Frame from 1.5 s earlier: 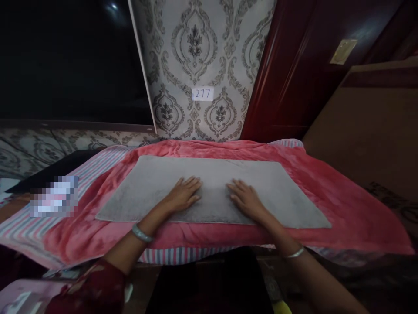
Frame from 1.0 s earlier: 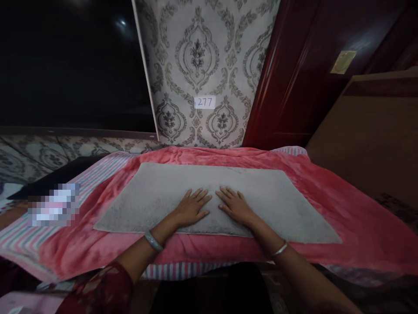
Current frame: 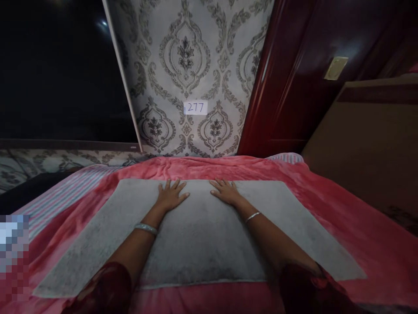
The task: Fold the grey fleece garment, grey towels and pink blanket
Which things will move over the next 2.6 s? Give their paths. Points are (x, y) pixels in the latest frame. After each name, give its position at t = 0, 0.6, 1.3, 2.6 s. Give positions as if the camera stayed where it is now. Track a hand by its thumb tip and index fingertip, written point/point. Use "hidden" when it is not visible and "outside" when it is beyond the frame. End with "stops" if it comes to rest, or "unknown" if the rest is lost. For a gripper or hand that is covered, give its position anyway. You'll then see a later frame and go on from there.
left hand: (190, 193)/(186, 183) (179, 195)/(180, 186) (142, 187)/(140, 177) (172, 210)/(174, 196)
right hand: (211, 192)/(211, 182) (233, 191)/(232, 183) (233, 191)/(232, 183) (271, 184)/(274, 180)

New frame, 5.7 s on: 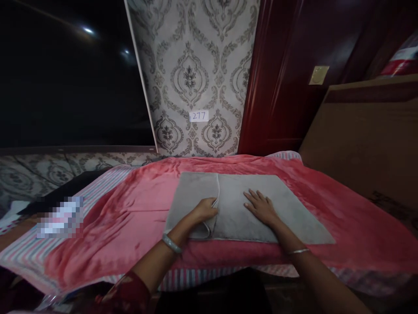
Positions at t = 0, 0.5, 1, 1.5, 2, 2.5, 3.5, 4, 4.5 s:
left hand: (215, 211)/(222, 204) (206, 210)/(212, 204) (182, 205)/(181, 199) (185, 209)/(186, 200) (185, 209)/(186, 201) (187, 210)/(187, 200) (187, 208)/(186, 197) (205, 222)/(205, 206) (199, 194)/(200, 185)
right hand: (246, 204)/(244, 194) (216, 195)/(216, 187) (229, 197)/(220, 189) (235, 197)/(227, 187) (230, 188)/(226, 180) (231, 196)/(232, 185) (236, 210)/(233, 199) (214, 219)/(212, 203) (202, 225)/(198, 207)

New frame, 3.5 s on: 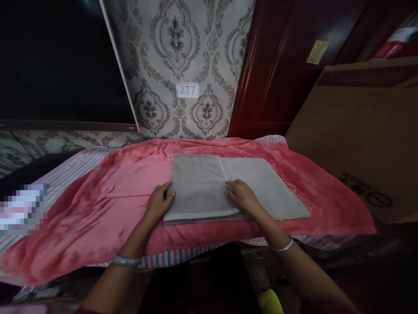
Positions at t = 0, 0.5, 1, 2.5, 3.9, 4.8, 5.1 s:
grey towel: (227, 187) (228, 188) (228, 188) (227, 189) (186, 196) (190, 193) (190, 193)
left hand: (174, 192)/(173, 181) (194, 205)/(193, 189) (187, 178)/(188, 168) unknown
right hand: (224, 192)/(222, 181) (203, 202)/(200, 187) (190, 208)/(186, 191) (201, 168)/(202, 162) (138, 237)/(131, 217) (166, 228)/(169, 206) (173, 233)/(170, 210)

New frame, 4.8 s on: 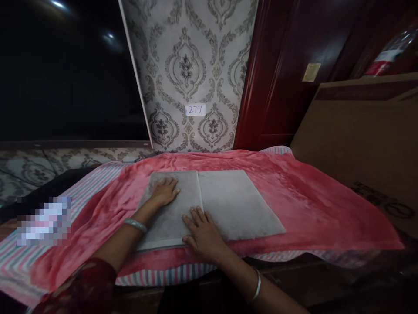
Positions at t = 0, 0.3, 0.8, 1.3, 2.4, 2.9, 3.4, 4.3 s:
grey towel: (202, 205) (202, 205) (202, 205) (202, 205) (190, 205) (176, 209) (182, 206) (180, 207)
left hand: (179, 189)/(177, 181) (198, 182)/(198, 175) (198, 182)/(197, 174) (198, 181)/(199, 176) (205, 201)/(204, 188) (162, 184)/(166, 191) (164, 192)/(164, 192) (158, 195)/(155, 200)
right hand: (181, 239)/(183, 217) (187, 245)/(184, 221) (198, 258)/(192, 233) (268, 206)/(267, 194) (233, 176)/(229, 176) (156, 206)/(156, 199) (218, 196)/(216, 193) (217, 198)/(214, 195)

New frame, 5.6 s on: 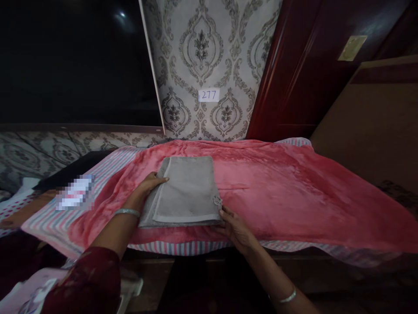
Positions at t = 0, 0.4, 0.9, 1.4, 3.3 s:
grey towel: (185, 190) (189, 191) (226, 209) (226, 207) (214, 193)
left hand: (171, 180)/(162, 176) (173, 179)/(169, 180) (205, 234)/(209, 241) (192, 175)/(188, 177) (178, 183)/(175, 186)
right hand: (220, 211)/(214, 203) (222, 201)/(220, 197) (271, 195)/(266, 197) (263, 198)/(260, 196) (256, 193)/(259, 199)

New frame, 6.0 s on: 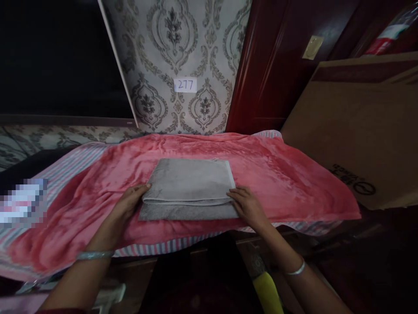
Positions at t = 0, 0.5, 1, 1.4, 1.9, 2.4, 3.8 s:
right hand: (232, 200)/(225, 194) (234, 190)/(230, 187) (193, 178)/(193, 167) (196, 177)/(199, 166) (219, 182)/(223, 172) (194, 190)/(195, 177) (183, 176)/(185, 165)

